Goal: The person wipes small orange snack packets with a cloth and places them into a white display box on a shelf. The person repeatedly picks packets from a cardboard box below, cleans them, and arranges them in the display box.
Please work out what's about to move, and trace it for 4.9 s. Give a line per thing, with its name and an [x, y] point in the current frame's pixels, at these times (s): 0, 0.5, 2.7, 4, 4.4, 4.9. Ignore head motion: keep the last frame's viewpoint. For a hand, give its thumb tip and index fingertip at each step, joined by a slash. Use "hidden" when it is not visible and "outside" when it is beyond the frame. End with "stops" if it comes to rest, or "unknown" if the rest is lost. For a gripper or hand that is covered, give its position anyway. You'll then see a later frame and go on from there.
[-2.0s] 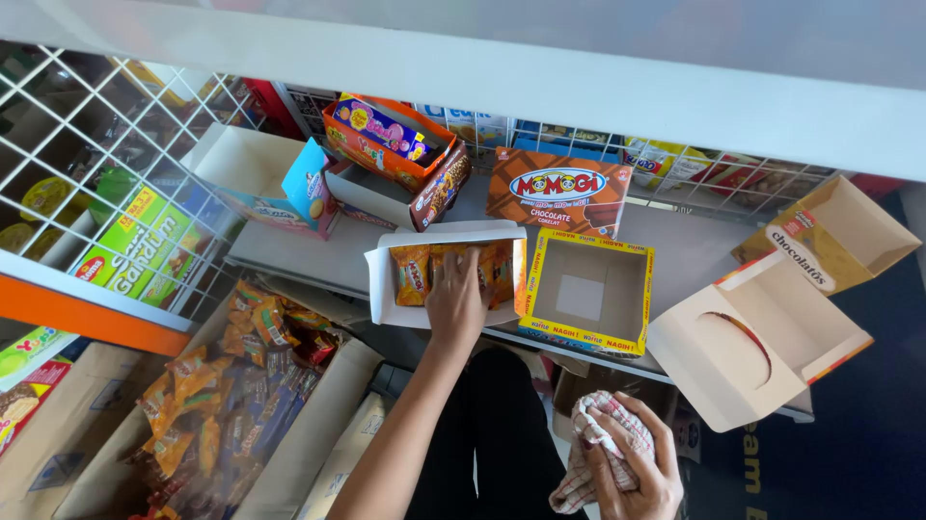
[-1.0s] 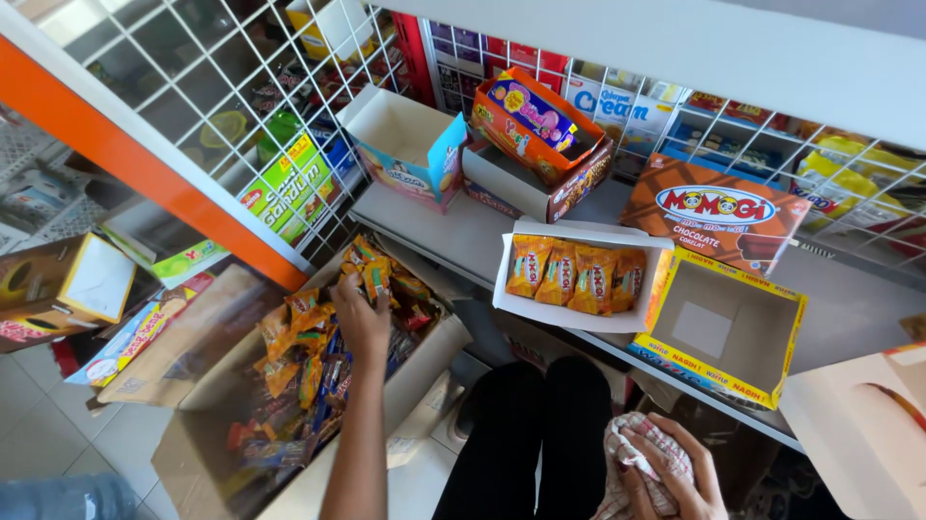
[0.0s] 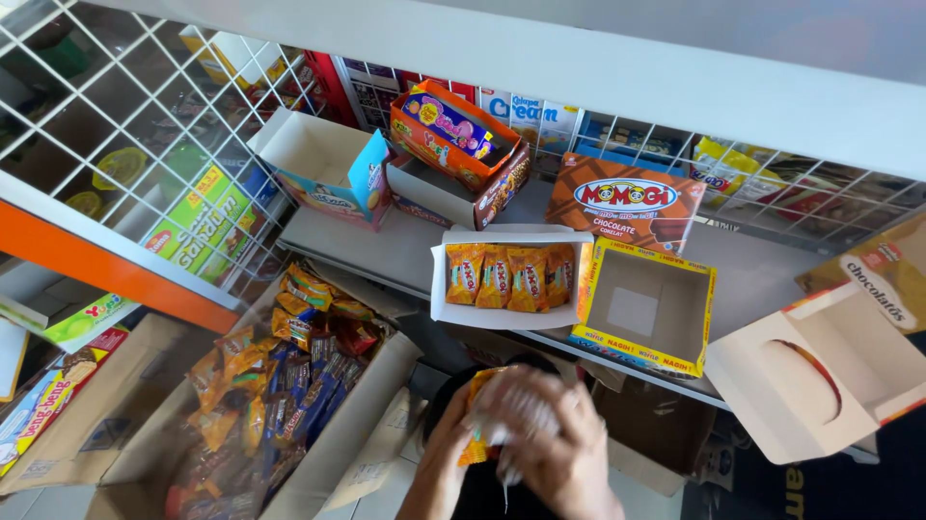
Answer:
white checked cloth: [518, 419] [559, 438] [640, 469] [629, 452] [602, 452] [590, 460]
orange Momogi snack packet: [477, 419] [518, 420] hidden [557, 448] [542, 405] [544, 416]
left hand: [458, 424]/[481, 383] [470, 434]/[520, 379] unknown
right hand: [510, 436]/[490, 399] [541, 455]/[534, 414] [618, 465]/[647, 457] [601, 453]/[610, 426] [578, 456]/[593, 431] [564, 464]/[574, 439]

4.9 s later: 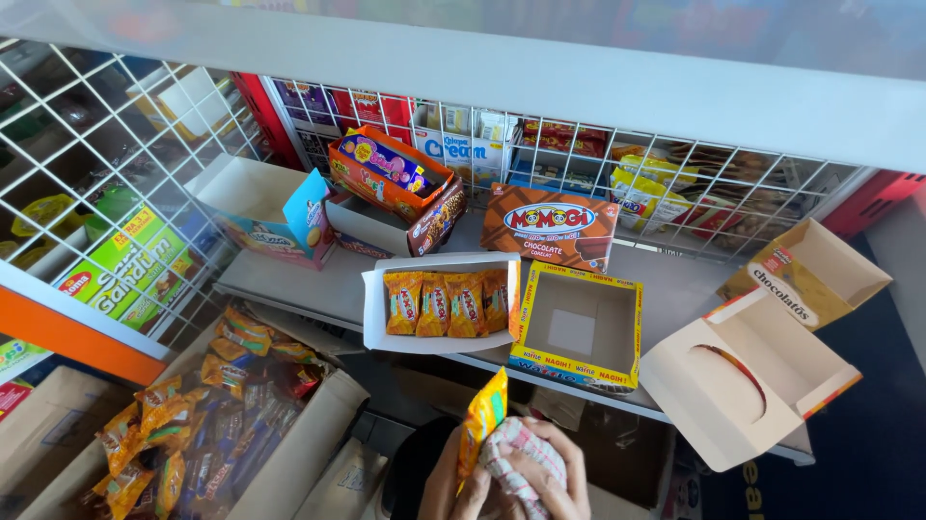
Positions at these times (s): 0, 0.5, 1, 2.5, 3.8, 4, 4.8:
white checked cloth: [524, 462] [491, 485] [553, 465] [569, 443] [505, 451] [427, 412] [430, 445]
orange Momogi snack packet: [482, 426] [471, 411] [441, 352] [393, 293] stops
orange Momogi snack packet: hidden hidden hidden hidden [294, 382] [390, 448] [370, 396]
left hand: [481, 465]/[479, 415] [435, 440]/[465, 418] [447, 377]/[411, 331] [390, 365]/[377, 362] [294, 379]/[282, 380] [383, 424]/[384, 395] [334, 375]/[391, 346]
right hand: [500, 470]/[506, 442] [473, 495]/[467, 466] [541, 481]/[543, 450] [569, 450]/[562, 427] [499, 463]/[492, 428] [422, 434]/[404, 393] [426, 466]/[412, 429]

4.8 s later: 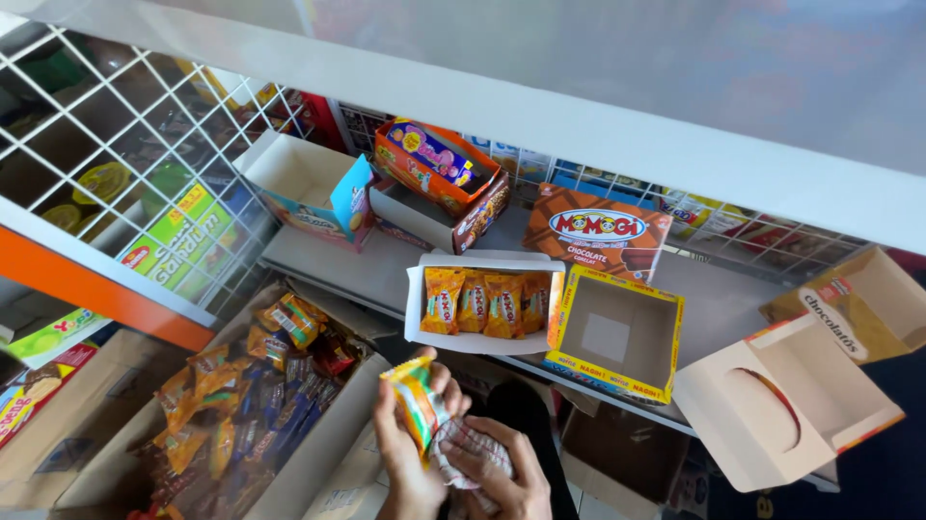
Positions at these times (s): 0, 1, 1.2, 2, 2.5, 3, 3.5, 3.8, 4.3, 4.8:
white checked cloth: [472, 456] [480, 453] [492, 434] [503, 453] [502, 458] [447, 464] [444, 459] [469, 450] [494, 456] [479, 459]
orange Momogi snack packet: [417, 406] [453, 401] [456, 444] [423, 417] [444, 418] [434, 408] [417, 408] [416, 412] [448, 434] [448, 432]
left hand: [384, 384]/[438, 357] [416, 405]/[472, 374] [429, 415]/[477, 371] [373, 398]/[418, 356] [391, 410]/[440, 358] [394, 422]/[450, 379] [375, 412]/[430, 371] [374, 417]/[425, 369] [426, 407]/[450, 390] [424, 404]/[444, 391]
right hand: [466, 475]/[457, 441] [477, 465]/[458, 429] [482, 449]/[473, 411] [482, 475]/[472, 441] [489, 469]/[478, 436] [444, 489]/[425, 452] [444, 482]/[422, 445] [462, 472]/[449, 434] [484, 470]/[479, 433] [469, 474]/[459, 439]

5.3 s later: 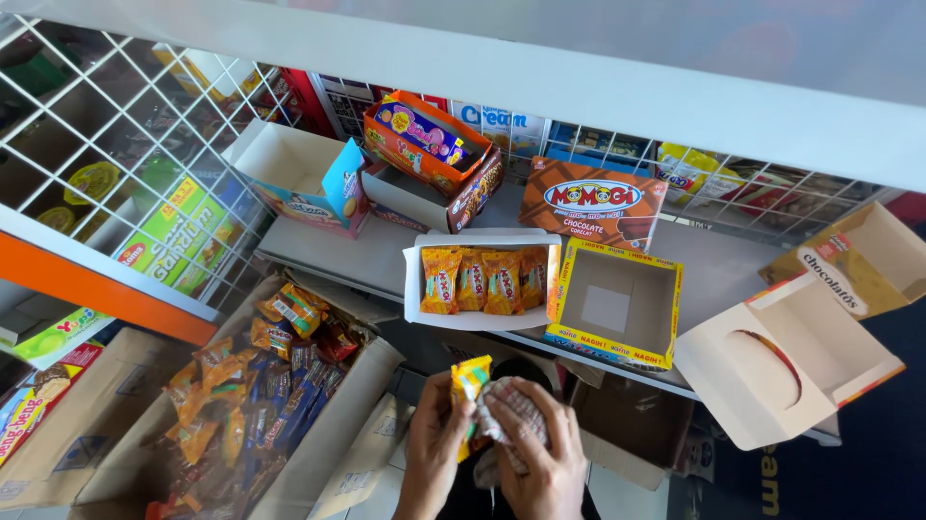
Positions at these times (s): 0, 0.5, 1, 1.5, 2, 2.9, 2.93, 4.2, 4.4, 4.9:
white checked cloth: [511, 422] [500, 443] [513, 441] [574, 451] [573, 451] [559, 453] [558, 452] [483, 455] [510, 461] [540, 471]
orange Momogi snack packet: [469, 399] [468, 411] [480, 396] [479, 287] [470, 287] stops
orange Momogi snack packet: [271, 338] [271, 338] [271, 338] [271, 338] [271, 338] [271, 338] [271, 338] [429, 382] [461, 396] [474, 411]
left hand: [467, 402]/[469, 380] [451, 394]/[462, 365] [473, 390]/[484, 373] [468, 277]/[456, 270] [476, 280]/[454, 265] [462, 327]/[466, 304] [449, 332]/[452, 310] [396, 398]/[384, 411] [427, 409]/[407, 417] [445, 415]/[492, 379]
right hand: [500, 434]/[494, 397] [500, 444]/[497, 409] [513, 439]/[513, 407] [566, 450]/[571, 418] [566, 447]/[569, 414] [551, 448]/[556, 420] [549, 447]/[555, 419] [479, 459]/[464, 424] [504, 459]/[488, 422] [530, 466]/[510, 433]

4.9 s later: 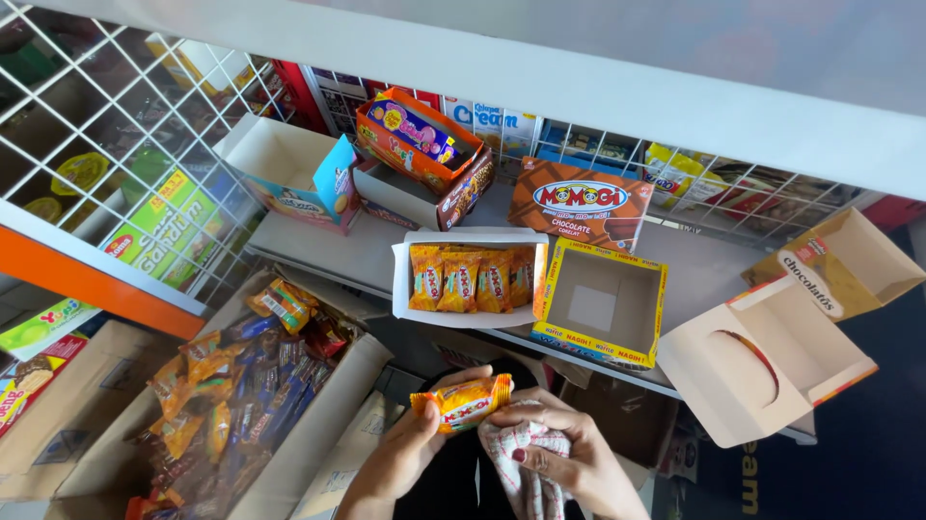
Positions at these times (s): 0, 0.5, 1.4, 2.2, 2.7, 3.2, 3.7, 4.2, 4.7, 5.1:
white checked cloth: [527, 462] [465, 437] [508, 405] [488, 401] [531, 402] [503, 414] [490, 432] [470, 453] [469, 459] [448, 453]
orange Momogi snack packet: [462, 403] [448, 384] [457, 411] [433, 402] [442, 406] [452, 392] [448, 417] [441, 392] [430, 402] [409, 400]
left hand: [432, 407]/[480, 372] [423, 410]/[434, 361] [420, 434]/[457, 378] [382, 414]/[431, 359] [403, 415]/[440, 372] [408, 399]/[415, 359] [434, 429]/[458, 359] [419, 436]/[423, 356] [426, 432]/[425, 361] [387, 422]/[391, 357]
right hand: [517, 457]/[497, 425] [459, 448]/[459, 415] [490, 422]/[486, 388] [479, 424]/[464, 384] [531, 397]/[532, 367] [475, 435]/[492, 403] [476, 450]/[468, 414] [455, 470]/[451, 435] [453, 472]/[447, 443] [441, 469]/[435, 437]

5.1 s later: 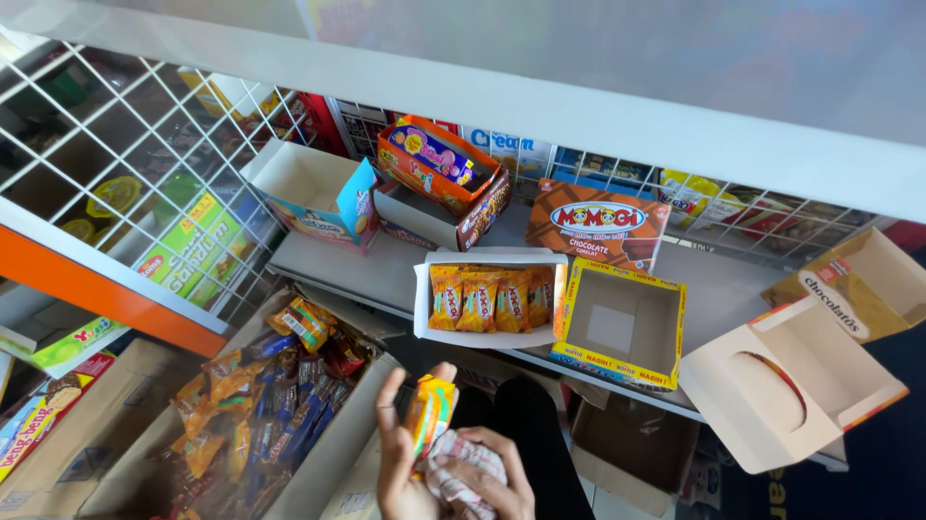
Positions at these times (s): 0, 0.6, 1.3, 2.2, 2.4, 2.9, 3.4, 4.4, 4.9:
white checked cloth: [466, 471] [500, 456] [500, 452] [508, 479] [531, 467] [530, 458] [533, 443] [529, 455] [547, 459]
orange Momogi snack packet: [428, 416] [465, 422] [465, 404] [466, 430] [487, 447] [483, 450] [484, 428] [482, 448] [485, 414]
left hand: [408, 436]/[412, 373] [443, 425]/[444, 388] [453, 445]/[470, 391] [445, 425]/[461, 404] [454, 423]/[470, 397] [464, 435]/[479, 413] [474, 444]/[476, 409] [454, 439]/[490, 387] [458, 386]/[471, 383]
right hand: [459, 487]/[453, 454] [489, 451]/[493, 418] [482, 462]/[481, 429] [500, 486]/[498, 455] [512, 470]/[519, 445] [517, 459]/[518, 431] [521, 451]/[523, 416] [514, 460]/[512, 424] [537, 463]/[536, 430]

